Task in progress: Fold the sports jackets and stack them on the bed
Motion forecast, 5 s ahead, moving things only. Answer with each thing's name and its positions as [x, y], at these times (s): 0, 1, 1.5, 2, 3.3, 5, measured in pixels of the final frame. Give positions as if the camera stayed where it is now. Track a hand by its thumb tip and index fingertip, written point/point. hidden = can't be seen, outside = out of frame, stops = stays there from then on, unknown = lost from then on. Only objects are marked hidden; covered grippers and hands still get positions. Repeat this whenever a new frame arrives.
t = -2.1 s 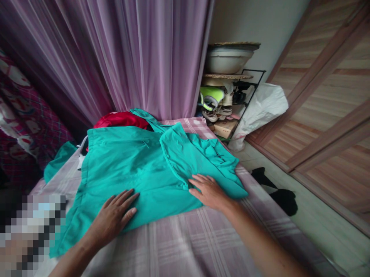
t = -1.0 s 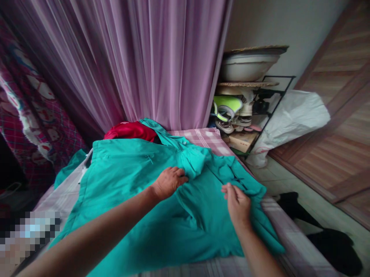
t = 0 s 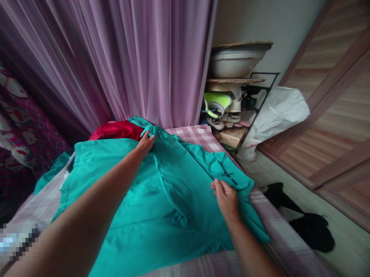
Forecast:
right hand: [215, 177]/[210, 184] [190, 198]/[188, 185] [184, 225]/[182, 206] [223, 217]/[221, 208] [248, 206]/[249, 205] [234, 200]/[233, 199]

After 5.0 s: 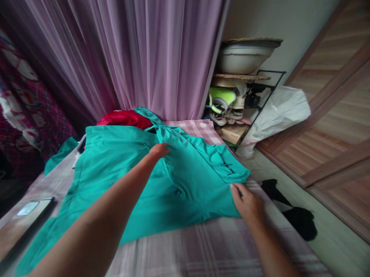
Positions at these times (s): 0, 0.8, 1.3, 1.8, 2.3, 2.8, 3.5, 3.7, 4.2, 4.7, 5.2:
teal sports jacket: [157, 178] [150, 174] [148, 177] [148, 177] [152, 178] [149, 178] [148, 181] stops
left hand: [169, 148]/[167, 146] [166, 222]/[171, 200] [165, 224]/[169, 201] [99, 239]/[106, 213] [72, 229]/[76, 210] [69, 264]/[81, 233] [52, 260]/[73, 238] [74, 241]/[90, 220] [114, 219]/[120, 197] stops
right hand: [231, 186]/[230, 186] [236, 183]/[239, 178] [209, 200]/[205, 187] [219, 198]/[217, 187] [238, 208]/[226, 197] [240, 206]/[225, 195] [245, 222]/[230, 213] [220, 209]/[213, 197] [192, 196]/[191, 184] [186, 190]/[183, 183] [189, 188]/[186, 185]

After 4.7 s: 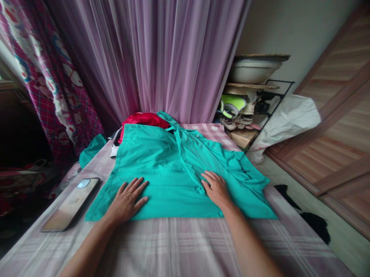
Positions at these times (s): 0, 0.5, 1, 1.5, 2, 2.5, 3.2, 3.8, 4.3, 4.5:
left hand: [146, 199]/[148, 183] [144, 198]/[147, 183] [144, 198]/[147, 182] [144, 198]/[146, 183] [144, 198]/[147, 183] [144, 197]/[147, 183] [177, 146]/[174, 143] [181, 141]/[182, 137] [174, 189]/[176, 186] [173, 171]/[173, 170]
right hand: [203, 180]/[200, 175] [207, 177]/[203, 176] [242, 172]/[241, 168] [241, 172]/[240, 168] [237, 170]/[237, 168] [249, 167]/[246, 165] [245, 169]/[244, 166] [244, 169]/[242, 166] [230, 167]/[226, 166] [213, 167]/[210, 170]

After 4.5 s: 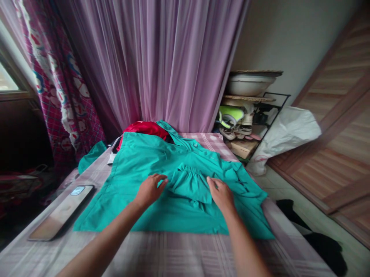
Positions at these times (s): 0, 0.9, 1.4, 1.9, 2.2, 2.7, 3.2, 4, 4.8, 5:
left hand: [167, 181]/[168, 179] [169, 178]/[161, 165] [173, 197]/[168, 177] [172, 199]/[171, 185] [172, 202]/[173, 184] [169, 193]/[174, 192] [175, 208]/[180, 195] [153, 182]/[154, 172] [128, 159]/[127, 154] [118, 166]/[116, 162]
right hand: [208, 178]/[206, 182] [195, 189]/[187, 185] [191, 195]/[182, 198] [189, 198]/[184, 184] [179, 202]/[184, 182] [181, 200]/[175, 194] [180, 198]/[178, 189] [196, 189]/[198, 178] [224, 198]/[223, 184] [230, 204]/[224, 196]

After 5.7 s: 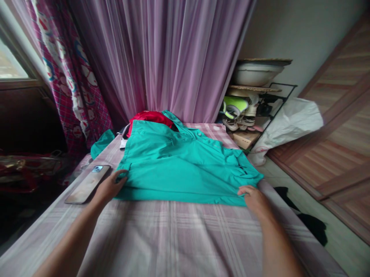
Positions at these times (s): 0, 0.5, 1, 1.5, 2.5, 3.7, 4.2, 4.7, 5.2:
left hand: [126, 177]/[126, 172] [149, 175]/[147, 165] unknown
right hand: [244, 193]/[238, 195] [169, 174]/[169, 164] [210, 185]/[207, 175] [189, 182]/[188, 171] [207, 183]/[208, 175] [220, 189]/[218, 185] stops

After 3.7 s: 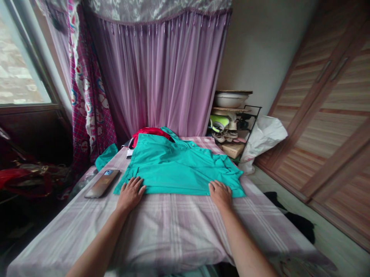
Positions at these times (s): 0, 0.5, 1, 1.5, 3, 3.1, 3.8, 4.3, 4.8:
left hand: [144, 187]/[144, 180] [143, 186]/[143, 180] [143, 186]/[143, 181] [143, 187]/[144, 181] [131, 187]/[139, 186] [130, 188]/[138, 187] [160, 174]/[160, 169] [164, 176]/[163, 169] [166, 176]/[164, 168]
right hand: [211, 184]/[210, 182] [211, 184]/[210, 182] [211, 184]/[210, 183] [211, 185]/[210, 183] [229, 190]/[222, 191] [230, 191]/[222, 193] [184, 172]/[180, 171] [186, 173]/[185, 172] [180, 171]/[179, 163]

